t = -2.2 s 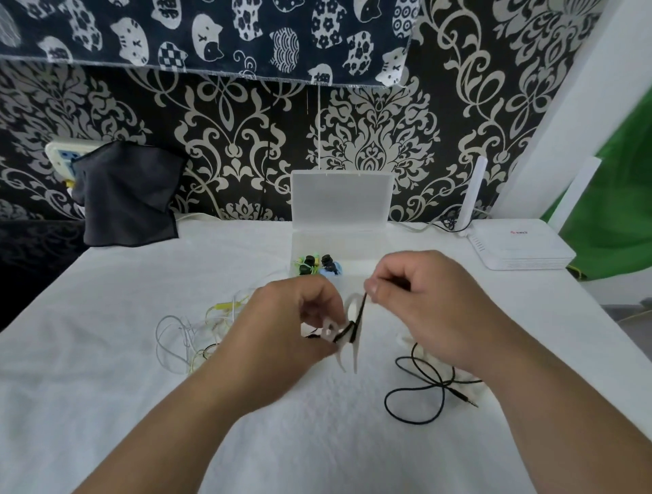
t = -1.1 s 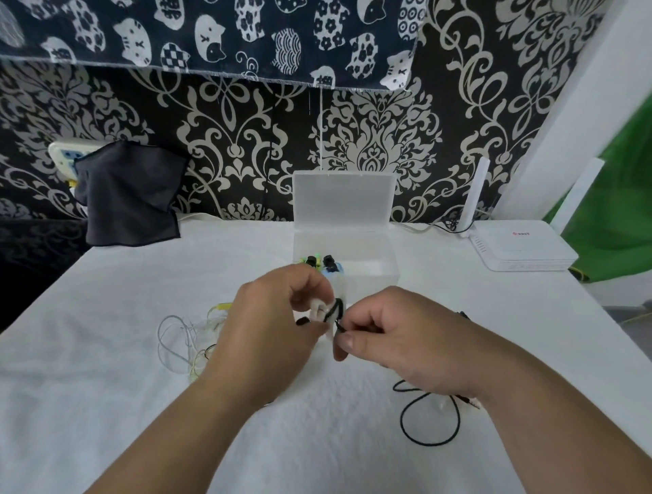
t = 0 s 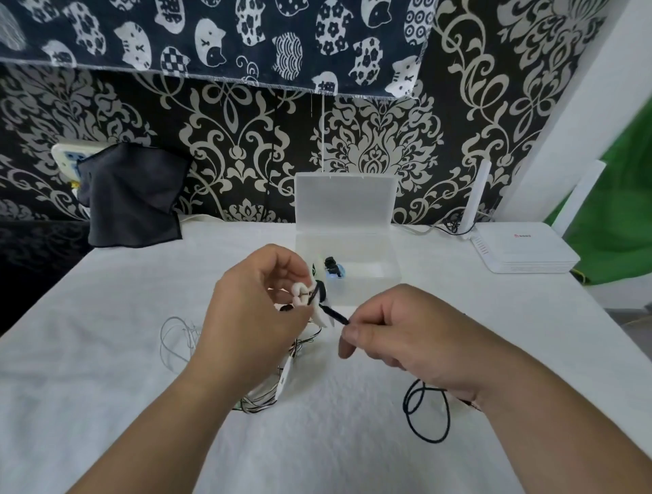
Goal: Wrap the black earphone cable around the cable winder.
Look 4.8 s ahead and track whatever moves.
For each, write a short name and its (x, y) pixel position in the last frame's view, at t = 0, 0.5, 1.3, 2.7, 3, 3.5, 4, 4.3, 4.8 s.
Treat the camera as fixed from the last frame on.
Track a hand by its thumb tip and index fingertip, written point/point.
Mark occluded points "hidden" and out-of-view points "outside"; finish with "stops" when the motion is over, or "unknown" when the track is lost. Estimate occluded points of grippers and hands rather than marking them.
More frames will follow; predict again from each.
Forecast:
black earphone cable: (322, 300) (361, 330) (322, 280) (352, 337) (355, 333) (310, 279) (317, 279) (314, 277) (345, 318)
white cable winder: (309, 299) (349, 330) (316, 290) (342, 335) (343, 335) (301, 286) (307, 286) (301, 283) (332, 319)
left hand: (306, 309)/(310, 279) (342, 354)/(348, 315) (314, 305)/(307, 270) (332, 353)/(354, 299) (338, 356)/(348, 300) (300, 299)/(317, 249) (304, 298)/(319, 250) (299, 291)/(311, 242) (322, 324)/(350, 278)
right hand: (341, 327)/(341, 355) (371, 276)/(375, 298) (333, 326)/(333, 355) (363, 305)/(367, 309) (368, 293)/(365, 306) (346, 336)/(329, 343) (350, 319)/(345, 341) (341, 327)/(340, 349) (360, 288)/(367, 307)

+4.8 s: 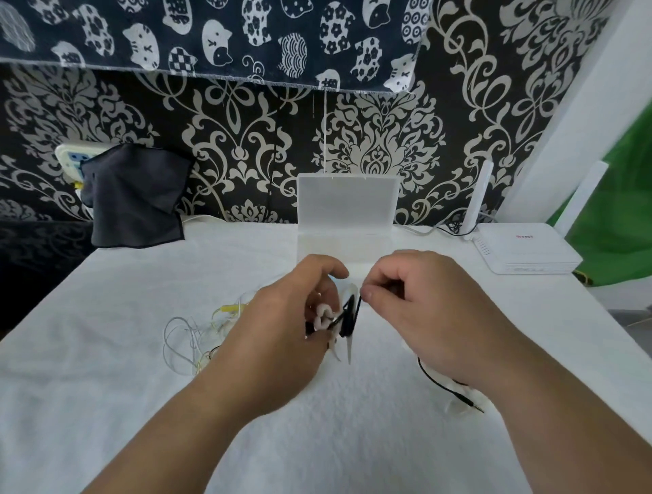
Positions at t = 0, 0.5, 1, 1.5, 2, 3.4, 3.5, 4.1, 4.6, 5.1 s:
black earphone cable: (348, 319) (357, 344) (287, 285) (269, 276) (313, 297) (327, 286) (322, 287) (344, 320) (348, 303) (315, 290)
white cable winder: (335, 320) (344, 342) (278, 291) (261, 285) (301, 301) (318, 293) (313, 294) (333, 320) (339, 307) (304, 293)
left hand: (325, 325)/(354, 279) (330, 351)/(379, 331) (275, 299)/(299, 269) (253, 289)/(278, 265) (294, 309)/(328, 289) (316, 312)/(304, 263) (313, 309)/(301, 263) (327, 329)/(338, 287) (335, 332)/(328, 279) (294, 305)/(301, 263)
right hand: (363, 289)/(370, 308) (363, 296)/(373, 316) (389, 305)/(396, 305) (513, 193)/(489, 176) (462, 234)/(449, 217) (326, 314)/(324, 351) (320, 318)/(319, 351) (357, 284)/(361, 306) (365, 273)/(362, 300) (326, 314)/(328, 340)

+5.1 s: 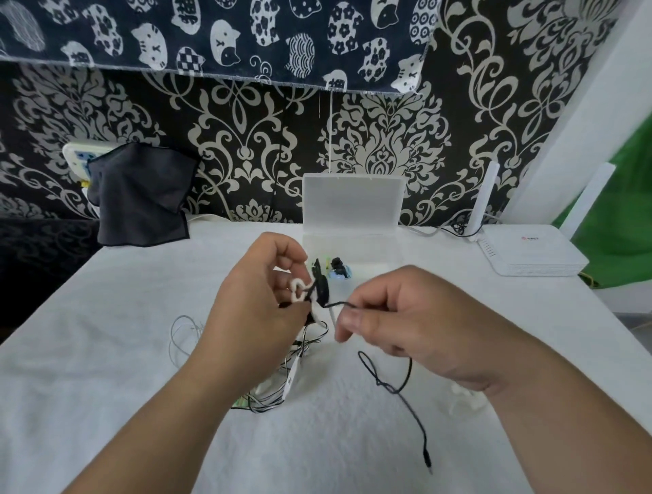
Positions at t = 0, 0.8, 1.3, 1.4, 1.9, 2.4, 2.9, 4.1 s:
black earphone cable: (322, 289) (350, 296) (327, 288) (332, 298) (361, 329) (359, 314) (255, 246) (339, 271)
white cable winder: (311, 292) (340, 296) (315, 292) (320, 300) (348, 326) (349, 312) (247, 254) (334, 270)
left hand: (300, 305)/(309, 263) (343, 318)/(328, 267) (307, 305)/(323, 271) (310, 309)/(331, 276) (336, 339)/(356, 294) (350, 329)/(377, 293) (253, 264)/(258, 224) (337, 291)/(346, 246)
right hand: (334, 314)/(335, 339) (357, 287)/(366, 326) (347, 311)/(351, 344) (353, 301)/(358, 331) (366, 275)/(380, 296) (350, 293)/(369, 335) (376, 318)/(364, 298) (358, 293)/(352, 305)

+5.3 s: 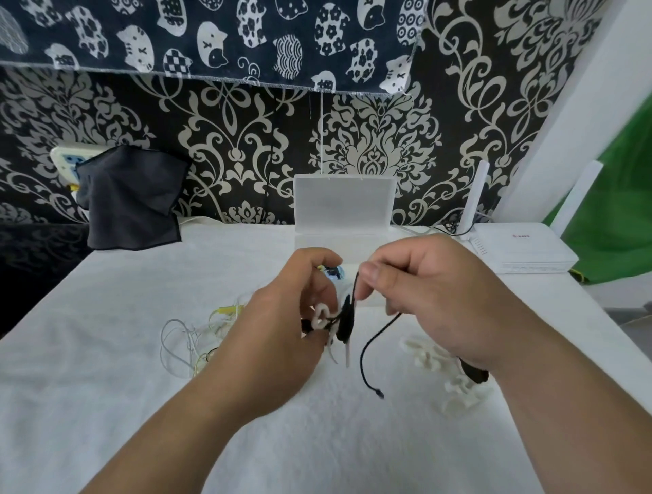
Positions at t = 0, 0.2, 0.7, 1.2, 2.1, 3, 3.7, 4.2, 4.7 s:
black earphone cable: (345, 322) (353, 320) (347, 305) (321, 286) (355, 319) (317, 298) (349, 333) (340, 339) (340, 290)
white cable winder: (333, 320) (342, 321) (338, 304) (311, 293) (343, 322) (304, 297) (336, 327) (336, 321) (330, 292)
left hand: (323, 326)/(346, 266) (332, 340)/(349, 269) (337, 321)/(326, 262) (303, 305)/(305, 254) (340, 343)/(343, 283) (296, 312)/(311, 268) (322, 342)/(345, 294) (307, 338)/(342, 304) (331, 276)/(331, 271)
right hand: (362, 264)/(363, 300) (373, 250)/(373, 288) (346, 308)/(356, 347) (339, 333)/(346, 368) (360, 276)/(359, 295) (339, 322)/(338, 348) (359, 282)/(375, 304) (339, 298)/(334, 318) (344, 275)/(344, 290)

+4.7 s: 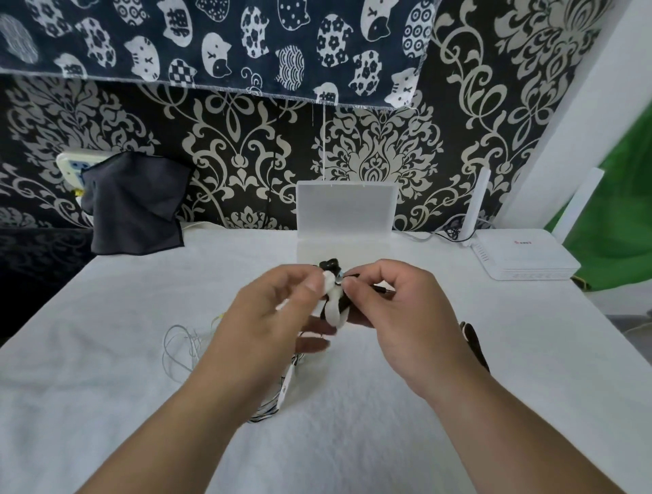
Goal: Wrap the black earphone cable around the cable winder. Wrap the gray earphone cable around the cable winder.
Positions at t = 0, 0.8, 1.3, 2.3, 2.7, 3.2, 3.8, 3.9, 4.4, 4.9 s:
black earphone cable: (343, 297) (334, 289) (330, 299) (331, 297) (333, 317) (316, 314) (351, 250) (350, 260) (341, 276) (346, 277)
white cable winder: (333, 299) (321, 298) (320, 306) (333, 304) (332, 331) (327, 325) (360, 252) (355, 260) (351, 277) (358, 276)
left hand: (334, 283)/(334, 278) (332, 313)/(336, 279) (334, 318)/(343, 285) (317, 305)/(304, 275) (324, 329)/(347, 325) (317, 321)/(312, 309) (266, 280)/(254, 258) (261, 278)/(246, 257) (241, 276)/(226, 253) (247, 316)/(263, 316)
right hand: (346, 282)/(346, 297) (344, 294)/(336, 298) (333, 298)/(336, 304) (338, 306)/(336, 272) (338, 319)/(317, 286) (316, 338)/(313, 293) (363, 255)/(363, 252) (367, 260)/(367, 261) (368, 274)/(370, 273) (307, 371)/(283, 367)

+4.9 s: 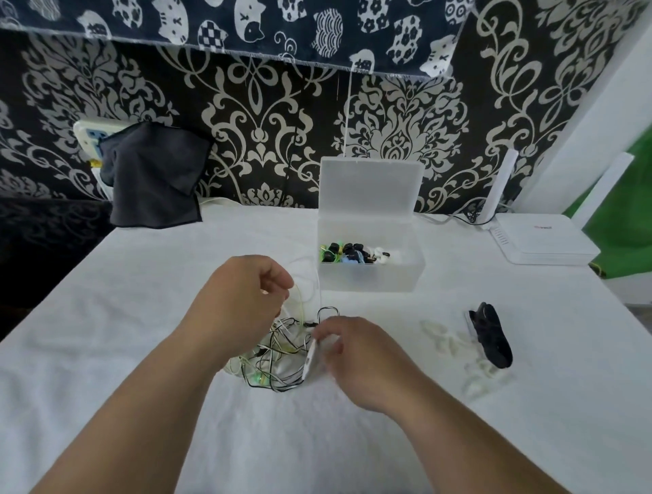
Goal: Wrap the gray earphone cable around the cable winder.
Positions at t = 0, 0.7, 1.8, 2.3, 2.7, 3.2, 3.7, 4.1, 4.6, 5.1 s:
tangled gray striped earphone cable: (287, 353) (320, 326) (313, 289) (321, 285) (320, 325) (320, 315) (328, 298) (341, 300) (344, 335) (363, 322)
left hand: (277, 289)/(293, 289) (329, 359)/(328, 320) (250, 263)/(253, 258) (280, 248)/(291, 254) (269, 305)/(293, 276) (265, 240)/(285, 248) (250, 237)/(264, 233) (273, 267)/(279, 272) (346, 280)/(342, 266) (347, 298)/(335, 284)
right hand: (334, 344)/(309, 340) (323, 308)/(335, 311) (386, 251)/(380, 273) (399, 299)/(387, 288) (378, 301)/(369, 304) (361, 330)/(364, 324) (399, 265)/(403, 301) (433, 233)/(431, 274) (348, 359)/(339, 316) (395, 228)/(410, 262)

